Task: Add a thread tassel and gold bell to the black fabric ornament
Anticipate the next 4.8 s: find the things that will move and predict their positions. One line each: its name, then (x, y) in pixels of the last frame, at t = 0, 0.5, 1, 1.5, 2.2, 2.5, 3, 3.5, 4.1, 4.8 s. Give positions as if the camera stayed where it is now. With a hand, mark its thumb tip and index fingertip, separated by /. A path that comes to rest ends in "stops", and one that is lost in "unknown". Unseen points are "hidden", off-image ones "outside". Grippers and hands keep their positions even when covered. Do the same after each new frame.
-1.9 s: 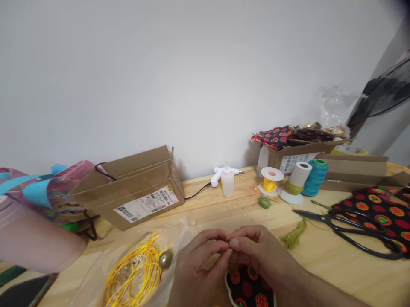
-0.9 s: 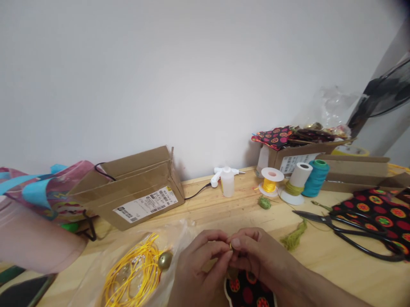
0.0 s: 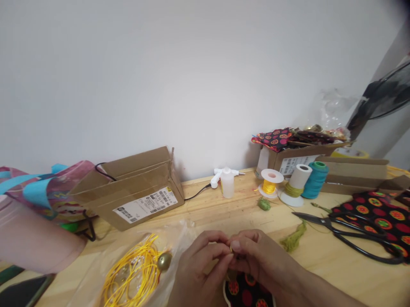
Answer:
gold bell with small metal ring: (231, 274) (231, 272) (231, 272) (231, 272) (231, 272) (230, 272) (231, 275) (226, 261) stops
left hand: (227, 253)/(234, 257) (225, 252)/(232, 257) (225, 253)/(233, 256) (227, 253)/(234, 256) (225, 252)/(231, 258) (223, 251)/(230, 256) (222, 254)/(228, 254) (219, 245)/(223, 251) (228, 241)/(240, 236) (224, 237)/(240, 244)
right hand: (231, 245)/(235, 253) (230, 245)/(232, 249) (231, 244)/(233, 248) (230, 246)/(234, 248) (230, 244)/(231, 250) (230, 243)/(229, 248) (232, 241)/(228, 250) (228, 246)/(225, 252) (230, 241)/(221, 241) (229, 243)/(223, 252)

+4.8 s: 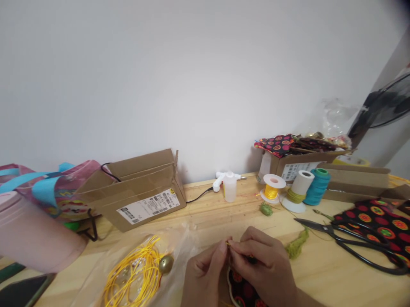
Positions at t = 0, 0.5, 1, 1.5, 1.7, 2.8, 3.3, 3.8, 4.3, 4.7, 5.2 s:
gold bell with small metal ring: (228, 263) (228, 265) (226, 266) (227, 265) (227, 265) (227, 263) (227, 271) (227, 262) (231, 281) (233, 287) (234, 284)
left hand: (229, 240)/(243, 248) (226, 241)/(242, 245) (224, 242)/(240, 249) (224, 242)/(234, 243) (223, 241)/(233, 242) (229, 244)/(231, 239) (230, 243)/(229, 247) (237, 258)/(238, 250) (239, 262)/(240, 258) (241, 262)/(243, 268) (241, 258)/(242, 264)
right hand: (233, 247)/(226, 256) (233, 248)/(226, 255) (230, 249)/(225, 260) (232, 245)/(225, 255) (232, 246)/(225, 254) (233, 243)/(227, 247) (234, 248)/(232, 253) (234, 249)/(240, 260) (236, 254)/(235, 251) (234, 260)/(234, 256) (234, 256)/(236, 256)

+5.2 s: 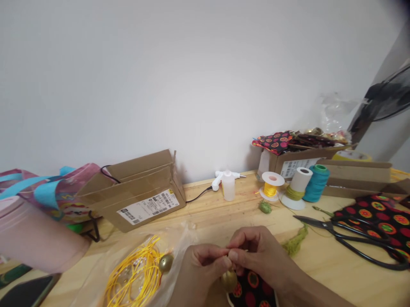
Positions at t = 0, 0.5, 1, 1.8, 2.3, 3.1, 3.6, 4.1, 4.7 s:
gold bell with small metal ring: (229, 281) (228, 281) (230, 279) (231, 291) (231, 297) (222, 294) stops
left hand: (237, 256)/(238, 262) (234, 262)/(232, 251) (236, 261)/(243, 253) (239, 272)/(244, 276) (234, 270)/(240, 274) (233, 275)/(235, 284) (233, 272)/(235, 279) (235, 278)/(236, 277) (235, 279)/(232, 269)
right hand: (229, 255)/(232, 254) (235, 254)/(227, 254) (238, 253)/(233, 256) (233, 269)/(234, 267) (235, 267)/(237, 268) (232, 269)/(237, 272) (233, 264)/(235, 269) (230, 273)/(236, 275) (234, 267)/(232, 270)

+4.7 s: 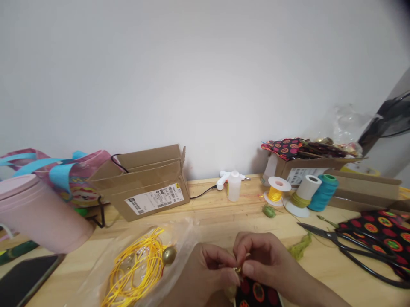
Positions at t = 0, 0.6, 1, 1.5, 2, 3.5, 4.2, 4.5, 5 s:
gold bell with small metal ring: (231, 291) (233, 280) (225, 256) (227, 257) (233, 262) (236, 271) (233, 269) (232, 271) (234, 273)
left hand: (241, 276)/(238, 267) (236, 268)/(238, 265) (237, 257)/(236, 253) (236, 254)/(244, 249) (233, 249)/(242, 246) (237, 250)/(248, 246) (236, 249)/(249, 250) (234, 250)/(248, 254) (235, 251)/(247, 265)
right hand: (242, 263)/(240, 267) (244, 260)/(243, 263) (235, 256)/(238, 258) (238, 248)/(238, 255) (237, 249)/(237, 254) (241, 247)/(238, 257) (239, 246)/(236, 254) (239, 248)/(236, 259) (240, 248)/(237, 257)

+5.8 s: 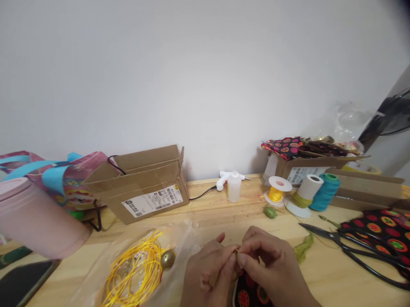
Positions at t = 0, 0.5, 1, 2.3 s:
gold bell with small metal ring: (235, 273) (233, 265) (232, 271) (243, 266)
left hand: (238, 256)/(254, 257) (236, 248)/(243, 264) (237, 249)/(244, 247) (238, 253)/(241, 260)
right hand: (239, 254)/(240, 265) (239, 239)/(241, 256) (238, 246)/(239, 255) (244, 250)/(244, 253)

